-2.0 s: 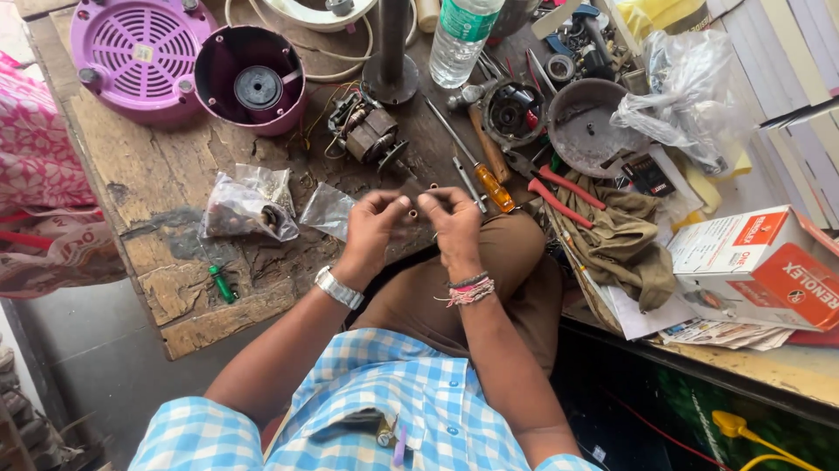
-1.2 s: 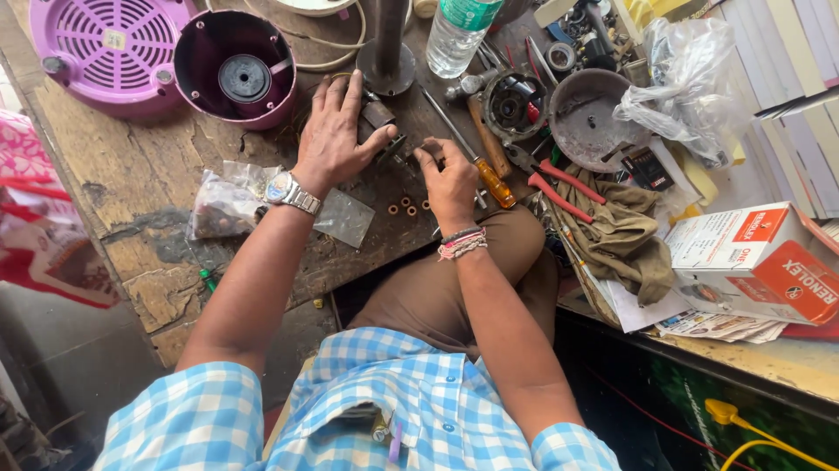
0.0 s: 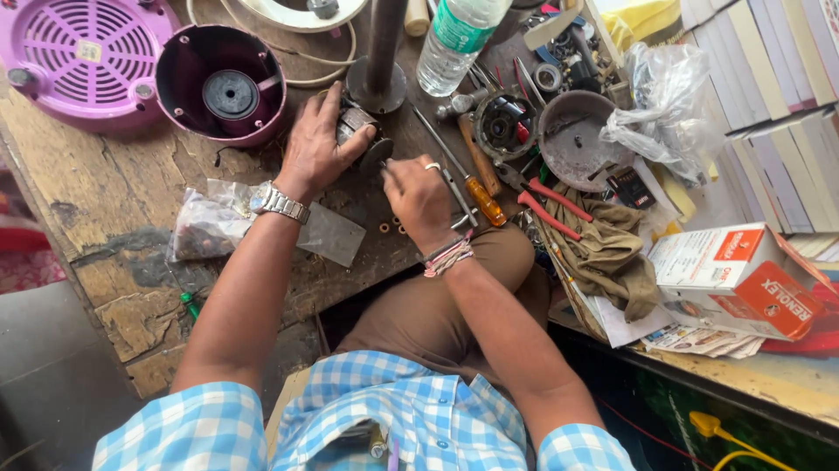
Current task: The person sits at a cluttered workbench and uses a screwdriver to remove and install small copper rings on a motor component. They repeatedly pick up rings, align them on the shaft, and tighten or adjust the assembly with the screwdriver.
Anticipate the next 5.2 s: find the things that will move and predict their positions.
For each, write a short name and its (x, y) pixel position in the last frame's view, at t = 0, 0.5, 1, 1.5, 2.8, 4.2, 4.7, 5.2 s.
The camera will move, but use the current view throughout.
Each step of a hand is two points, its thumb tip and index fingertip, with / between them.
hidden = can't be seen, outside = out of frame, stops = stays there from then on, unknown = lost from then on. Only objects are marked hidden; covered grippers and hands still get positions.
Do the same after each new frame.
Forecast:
right hand: (386, 167)/(392, 164) (385, 161)/(394, 175) (388, 176)/(395, 170) (393, 178)/(399, 169) (386, 179)/(395, 176) (382, 168)/(391, 188) (379, 171)/(393, 186) (377, 167)/(393, 176)

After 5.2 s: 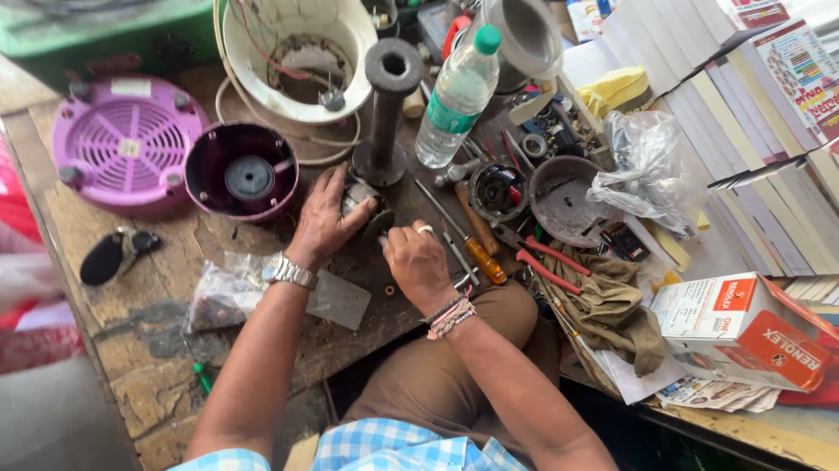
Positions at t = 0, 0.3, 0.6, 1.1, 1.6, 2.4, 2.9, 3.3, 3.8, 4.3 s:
small piece of brown sandpaper: (385, 242) (387, 242) (389, 242) (382, 250) (385, 247) (411, 256) (423, 262) (468, 237) (424, 230) (407, 244)
right hand: (382, 231)/(397, 238) (386, 233)/(398, 244) (386, 232)/(400, 243) (388, 230)/(399, 248) (390, 239)/(400, 256) (405, 251)/(418, 243) (436, 254)/(434, 258) (497, 217)/(438, 228) (416, 232)/(420, 220) (394, 240)/(401, 233)

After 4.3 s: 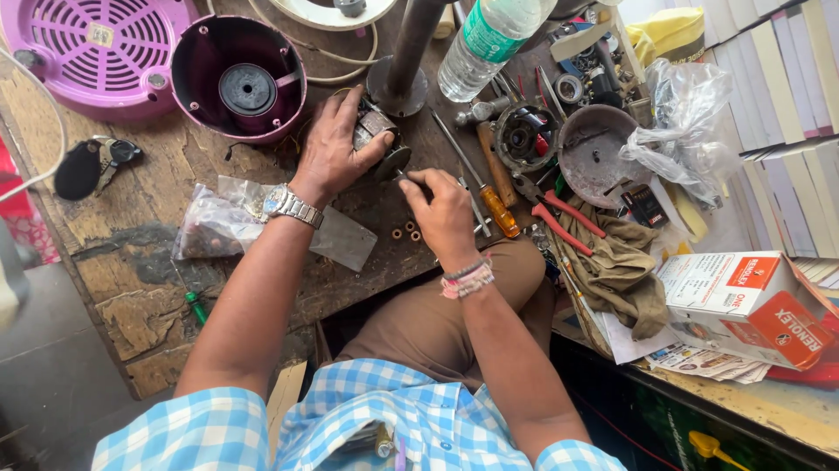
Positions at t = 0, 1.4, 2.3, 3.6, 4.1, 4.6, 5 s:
small piece of brown sandpaper: (417, 187) (405, 184) (398, 183) (405, 189) (404, 190) (407, 192) (436, 202)
right hand: (404, 181)/(411, 174) (400, 186)/(411, 192) (399, 188)/(412, 197) (399, 182)/(408, 202) (394, 189)/(408, 196) (400, 192)/(416, 197) (438, 195)/(455, 195)

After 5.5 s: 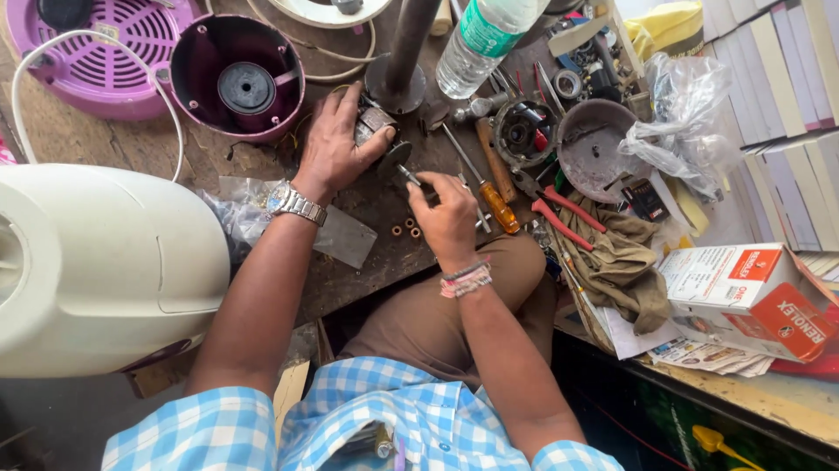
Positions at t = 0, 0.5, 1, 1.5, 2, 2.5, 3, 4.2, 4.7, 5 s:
small piece of brown sandpaper: (434, 115) (434, 115) (434, 115) (427, 128) (440, 175) (458, 173) (440, 162) (413, 183) stops
small copper ring: (418, 184) (407, 175) (404, 174) (428, 194) (449, 210) hidden hidden hidden hidden hidden
left hand: (389, 135)/(354, 81) (387, 133)/(353, 80) (385, 135)/(352, 81) (384, 132)/(351, 79) (388, 132)/(352, 80) (387, 130)/(353, 78) (391, 131)/(354, 77) (401, 131)/(365, 79) stops
right hand: (413, 185)/(421, 176) (403, 176)/(409, 169) (400, 176)/(406, 171) (413, 133)/(426, 114) (454, 172)/(463, 155) (457, 169)/(452, 163) (434, 168)/(433, 157) (421, 155)/(418, 170) stops

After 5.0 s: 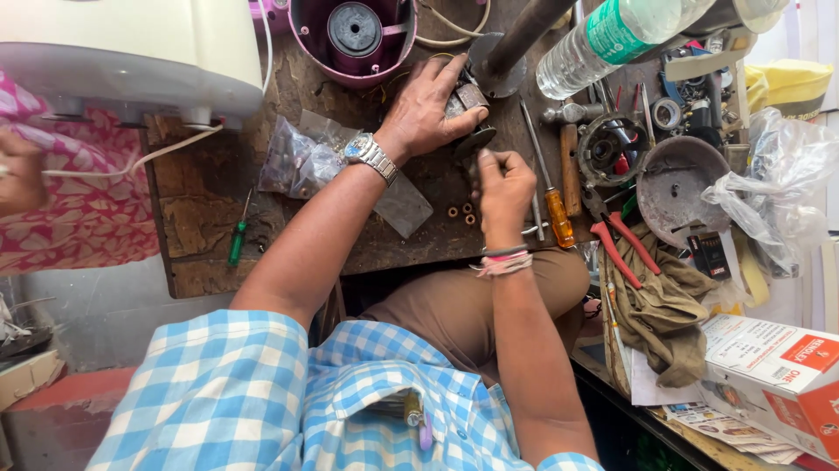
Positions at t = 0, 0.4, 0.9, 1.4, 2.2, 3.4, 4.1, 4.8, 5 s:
small electric motor with shaft: (464, 102) (463, 102) (462, 104) (459, 104) (454, 105) stops
small piece of brown sandpaper: (477, 170) (480, 171) (477, 169) (473, 175) (468, 173) (472, 171) (460, 168) stops
left hand: (481, 116)/(459, 50) (480, 116)/(459, 52) (477, 116)/(459, 52) (473, 116)/(455, 53) (467, 117)/(451, 52) (462, 122)/(450, 55) stops
right hand: (484, 148)/(486, 158) (485, 150)/(485, 161) (476, 156)/(485, 155) (478, 154)/(484, 153) (474, 153)/(470, 158) (469, 152)/(474, 155) (460, 152)/(452, 161) (465, 156)/(455, 173) (466, 156)/(458, 176)

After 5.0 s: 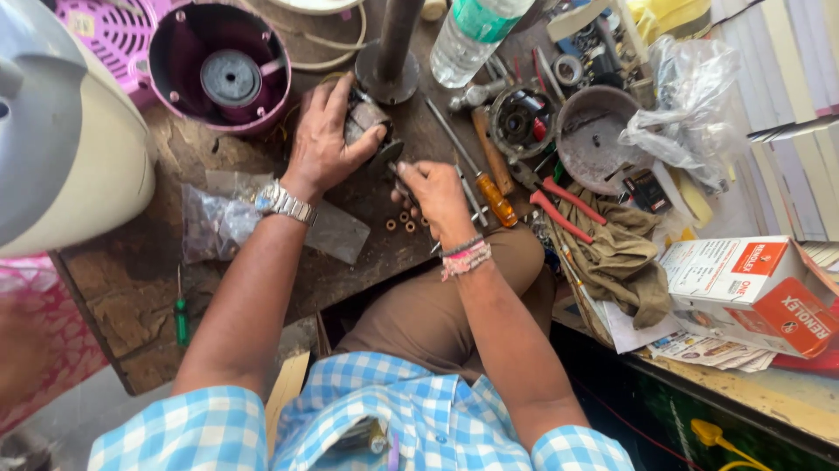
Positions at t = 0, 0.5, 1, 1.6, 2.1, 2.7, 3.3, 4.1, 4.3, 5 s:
small piece of brown sandpaper: (397, 177) (443, 122) (448, 131) stops
small copper ring: hidden (445, 204) (403, 169) (408, 174) (442, 201) (432, 179) (410, 175) (405, 168) stops
left hand: (377, 133)/(344, 73) (376, 125)/(343, 67) (377, 123)/(344, 68) (377, 121)/(342, 65) (374, 118)/(341, 64) (376, 124)/(340, 69) (380, 127)/(345, 70) (381, 128)/(346, 71) (380, 127)/(345, 69) (389, 148)/(342, 70)
right hand: (397, 164)/(395, 185) (444, 128)/(455, 111) (399, 171)/(405, 165) (410, 180)/(414, 172) (437, 217)/(445, 190) (429, 191)/(433, 174) (408, 185)/(415, 165) (395, 169)/(411, 168) (407, 151)/(406, 181) (393, 167)/(411, 175)

